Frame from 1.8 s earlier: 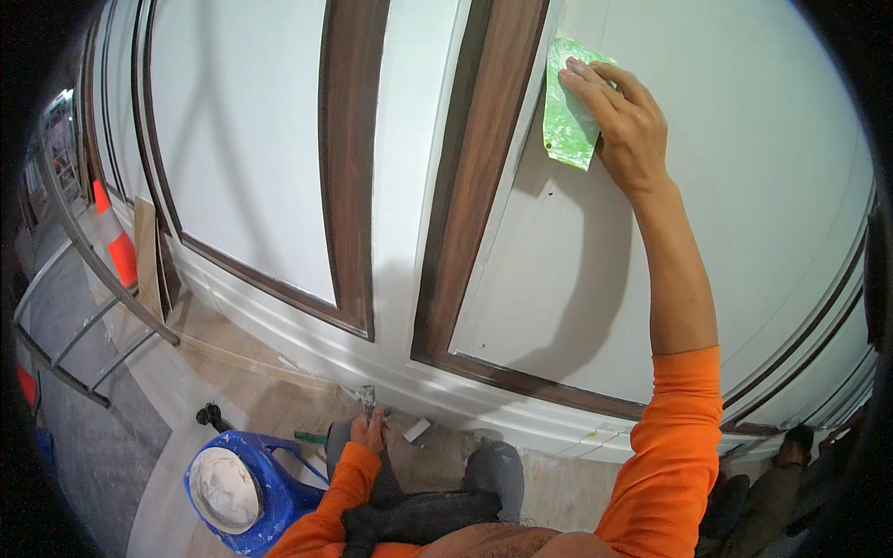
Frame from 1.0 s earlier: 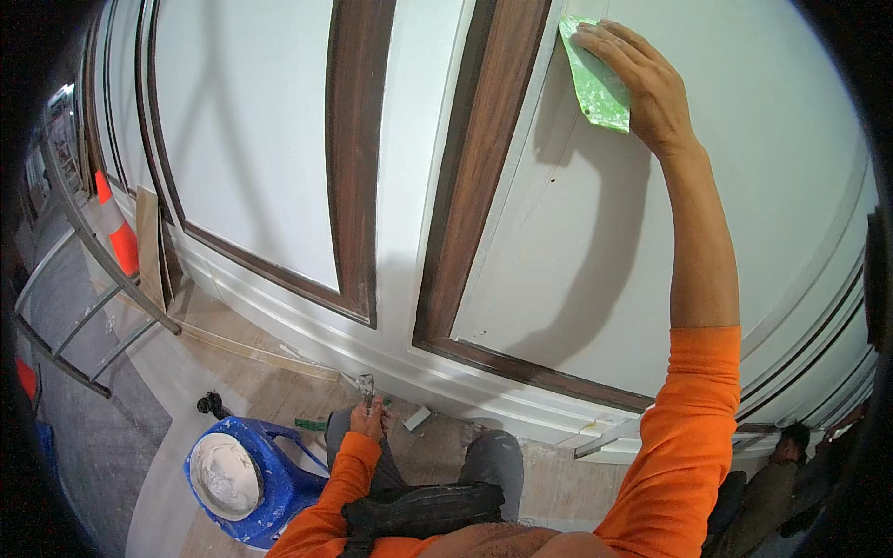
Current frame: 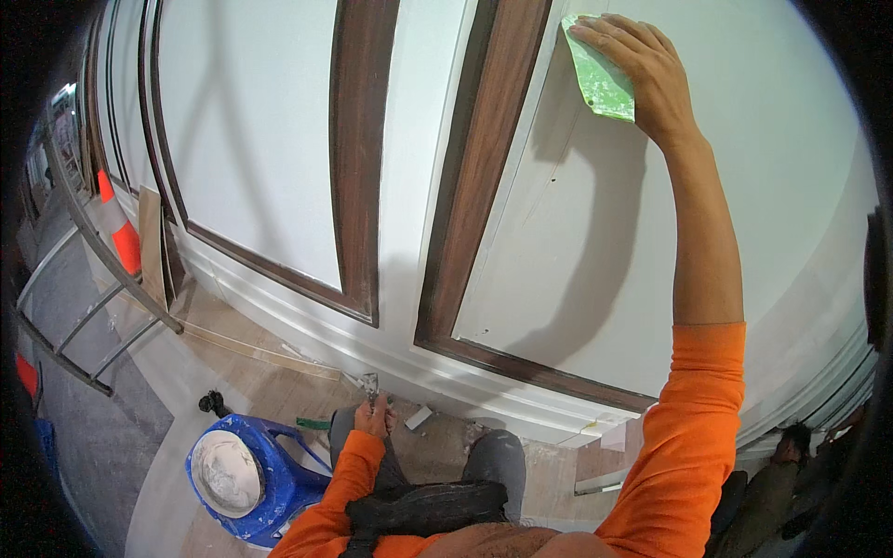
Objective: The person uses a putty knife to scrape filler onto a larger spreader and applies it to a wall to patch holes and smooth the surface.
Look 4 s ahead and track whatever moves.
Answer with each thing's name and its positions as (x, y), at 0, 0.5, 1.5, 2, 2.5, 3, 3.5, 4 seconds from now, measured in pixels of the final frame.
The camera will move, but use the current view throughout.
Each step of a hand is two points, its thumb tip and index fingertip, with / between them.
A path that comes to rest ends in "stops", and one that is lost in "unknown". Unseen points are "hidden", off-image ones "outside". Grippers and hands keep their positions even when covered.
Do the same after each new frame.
green plastic spreader: (600, 73) (590, 119) (565, 152) (581, 99) (591, 139) (583, 107) (579, 117) (551, 121)
right hand: (612, 73)/(575, 28) (603, 105)/(566, 80) (579, 136)/(551, 112) (595, 91)/(561, 53) (597, 119)/(566, 100) (593, 92)/(564, 67) (589, 106)/(562, 75) (575, 115)/(554, 80)

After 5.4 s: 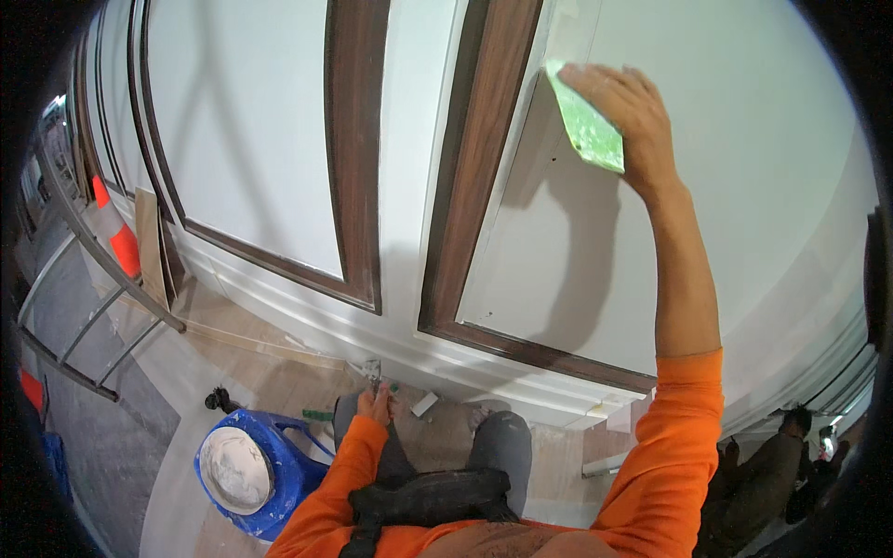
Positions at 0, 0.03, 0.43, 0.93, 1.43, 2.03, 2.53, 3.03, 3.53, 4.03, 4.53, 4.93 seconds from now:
green plastic spreader: (586, 121) (588, 111) (566, 120) (584, 61) (585, 121) (571, 177) (574, 107) (585, 120) (597, 24) (599, 43) (581, 112) (586, 115)
right hand: (592, 107)/(565, 78) (597, 98)/(569, 68) (580, 107)/(554, 79) (594, 55)/(583, 29) (586, 108)/(565, 76) (580, 141)/(551, 121) (590, 92)/(562, 64) (596, 101)/(565, 78) (594, 7)/outside (593, 38)/(580, 7) (590, 98)/(564, 77) (584, 107)/(563, 81)

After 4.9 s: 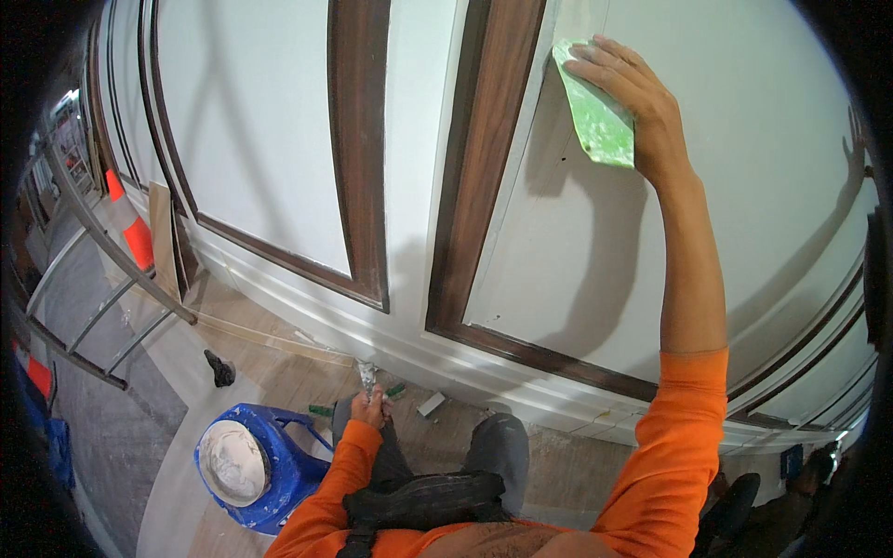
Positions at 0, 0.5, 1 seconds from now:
green plastic spreader: (596, 109) (590, 152) (564, 177)
right hand: (594, 100)/(570, 72) (597, 130)/(568, 105) (577, 153)/(551, 135)

